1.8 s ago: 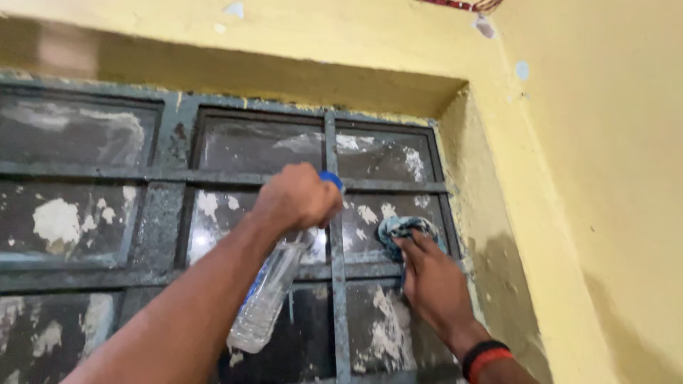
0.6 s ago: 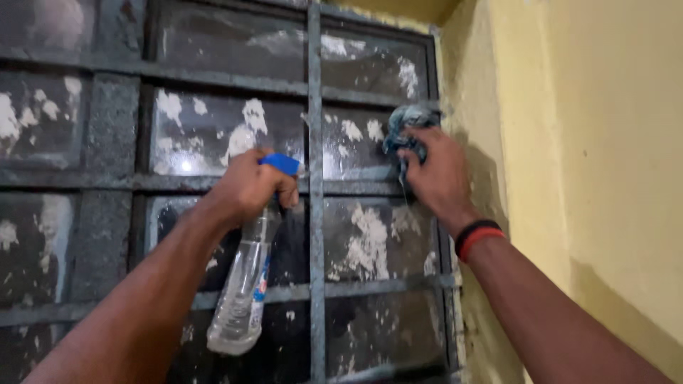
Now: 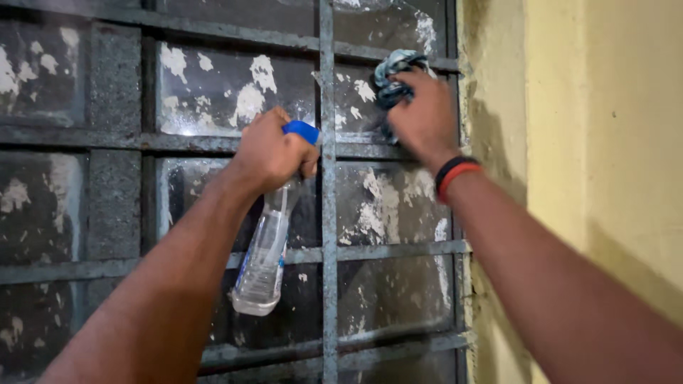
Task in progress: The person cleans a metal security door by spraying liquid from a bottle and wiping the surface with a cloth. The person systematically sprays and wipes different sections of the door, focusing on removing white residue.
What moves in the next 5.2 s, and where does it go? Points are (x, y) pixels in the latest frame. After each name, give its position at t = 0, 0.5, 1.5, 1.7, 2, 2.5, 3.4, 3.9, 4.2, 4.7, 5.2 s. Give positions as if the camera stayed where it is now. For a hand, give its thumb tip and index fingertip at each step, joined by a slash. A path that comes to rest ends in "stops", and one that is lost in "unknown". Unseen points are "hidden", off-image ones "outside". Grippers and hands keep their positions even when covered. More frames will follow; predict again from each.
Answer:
clear spray bottle with blue nozzle: (271, 229) (259, 248) (227, 331) (226, 340) outside outside outside outside outside outside outside
blue-and-white patterned cloth: (396, 79) (388, 200) (388, 237) (385, 238) (388, 237) (390, 223) (276, 280) (256, 313) (260, 313) (259, 312) (307, 282)
left hand: (303, 160)/(298, 163) (298, 184)/(289, 149) (264, 241)/(252, 249) (246, 254)/(250, 253) (259, 303)/(259, 323) (184, 335)/(185, 352) outside outside outside outside/(72, 378) outside/(69, 376)
right hand: (397, 106)/(391, 77) (401, 230)/(386, 201) (402, 254)/(388, 237) (400, 254)/(387, 240) (405, 256)/(390, 238) (401, 253)/(392, 224) (279, 303)/(283, 262) (253, 342)/(257, 309) (255, 342)/(264, 310) (255, 340)/(265, 308) (297, 291)/(321, 270)

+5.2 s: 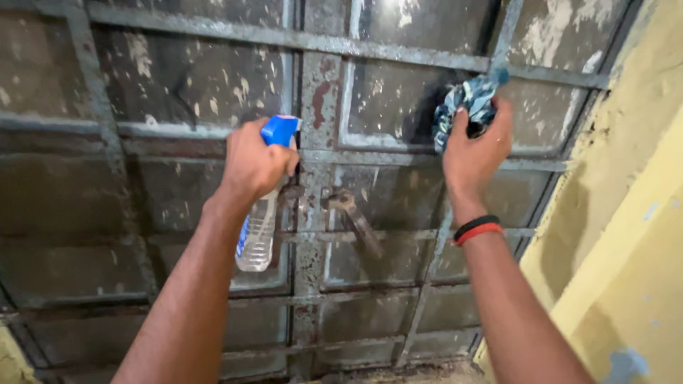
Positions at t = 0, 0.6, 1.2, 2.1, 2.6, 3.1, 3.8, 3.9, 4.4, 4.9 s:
clear spray bottle with blue nozzle: (264, 205) (267, 205) (265, 205) (263, 205) (267, 221) (306, 252) (400, 212) (386, 215) (391, 211) (389, 221)
blue-and-white patterned cloth: (468, 106) (423, 102) (405, 108) (446, 133) (408, 203) (423, 199) (519, 191) (541, 144) (502, 135) (498, 147)
left hand: (285, 152)/(283, 144) (289, 149)/(288, 144) (284, 146)/(278, 144) (284, 148)/(277, 144) (281, 157)/(272, 154) (324, 189)/(325, 193) (428, 164)/(426, 142) (409, 166)/(411, 148) (411, 168)/(412, 166) (409, 171)/(413, 165)
right hand: (455, 113)/(486, 95) (417, 123)/(426, 97) (421, 136)/(408, 105) (445, 151)/(445, 127) (411, 230)/(406, 200) (426, 223)/(424, 197) (524, 204)/(531, 177) (549, 158)/(563, 129) (514, 164)/(506, 141) (510, 175)/(493, 156)

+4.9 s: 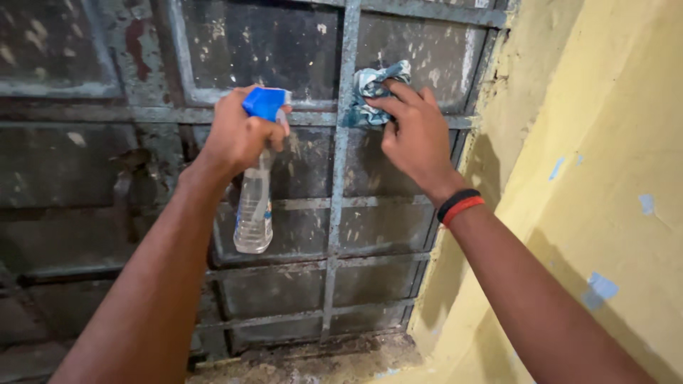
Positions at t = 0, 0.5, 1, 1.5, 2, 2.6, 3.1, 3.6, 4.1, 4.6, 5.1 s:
clear spray bottle with blue nozzle: (256, 181) (197, 145) outside outside outside outside outside outside outside outside outside
blue-and-white patterned cloth: (377, 92) (374, 42) outside outside outside outside outside outside outside outside outside
left hand: (272, 124)/(282, 117) (210, 83)/(223, 73) outside unknown
right hand: (394, 122)/(372, 102) (394, 44)/(376, 28) outside outside outside outside outside outside outside outside outside

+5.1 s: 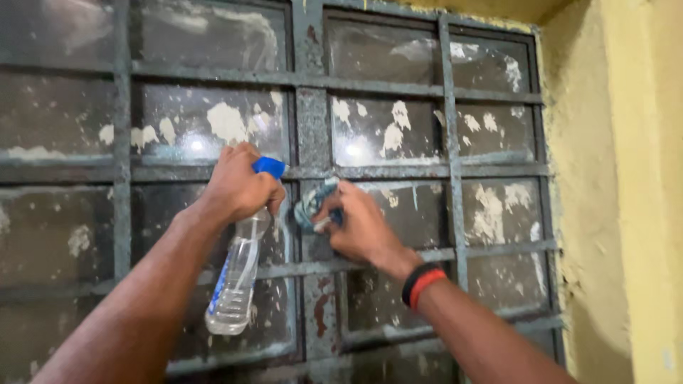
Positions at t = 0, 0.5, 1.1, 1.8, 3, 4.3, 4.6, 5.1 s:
clear spray bottle with blue nozzle: (242, 254) (157, 267) (146, 342) (162, 365) outside outside outside outside
blue-and-white patterned cloth: (317, 207) (319, 220) (328, 220) (233, 229) (251, 317) (155, 345) (197, 293) (210, 299)
left hand: (273, 193)/(273, 189) (198, 203)/(196, 212) (186, 278)/(176, 271) (195, 312)/(198, 281) (130, 342)/(138, 349) (55, 365)/(67, 382) (56, 372)/(74, 370) outside
right hand: (329, 231)/(319, 218) (318, 243)/(320, 233) (348, 242)/(332, 225) (230, 264)/(225, 245) (238, 334)/(253, 313) outside/(146, 368) (194, 312)/(199, 290) (208, 315)/(203, 292)

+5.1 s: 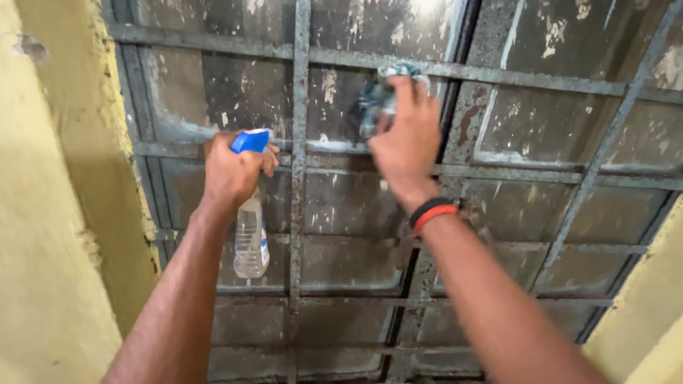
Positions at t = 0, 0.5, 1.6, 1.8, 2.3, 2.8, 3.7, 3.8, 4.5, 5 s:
clear spray bottle with blue nozzle: (250, 213) (247, 218) (253, 224) (249, 220) (254, 228) (254, 232) (270, 268) (266, 276) (251, 278) (255, 284)
blue-and-white patterned cloth: (384, 99) (354, 133) (358, 136) (361, 136) (335, 213) (350, 204) (376, 206) (377, 208) (373, 211) (345, 196)
left hand: (258, 157)/(266, 158) (258, 155)/(268, 153) (272, 176)/(269, 162) (270, 180)/(269, 168) (282, 184)/(277, 170) (271, 167)/(264, 163) (288, 208)/(287, 205) (293, 217)/(293, 215) (275, 225)/(276, 220) (271, 235)/(270, 219)
right hand: (380, 115)/(379, 90) (351, 145)/(351, 127) (369, 163)/(350, 144) (371, 163)/(354, 149) (349, 257)/(334, 230) (368, 228)/(353, 216) (371, 228)/(371, 210) (370, 231)/(371, 212) (374, 236)/(373, 223) (345, 206)/(350, 189)

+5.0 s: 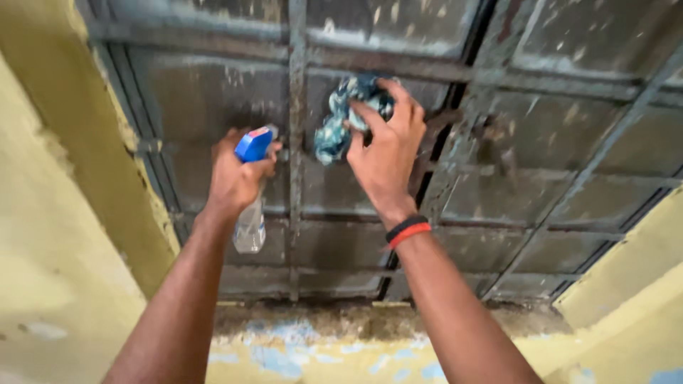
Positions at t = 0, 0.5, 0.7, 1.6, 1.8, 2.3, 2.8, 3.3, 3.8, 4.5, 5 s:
clear spray bottle with blue nozzle: (251, 210) (257, 209) (253, 215) (254, 225) (256, 222) (257, 222) outside outside outside hidden hidden
blue-and-white patterned cloth: (350, 115) (365, 96) (322, 123) (344, 123) (338, 133) (338, 142) outside outside outside hidden outside
left hand: (266, 158)/(265, 141) (272, 162)/(264, 148) (271, 167)/(263, 154) (283, 178)/(284, 159) (282, 178)/(282, 159) (279, 175)/(275, 161) outside unknown
right hand: (349, 127)/(355, 106) (352, 125)/(357, 98) (345, 147)/(324, 124) (359, 147)/(347, 117) (358, 141)/(347, 117) (369, 149)/(353, 126) outside unknown

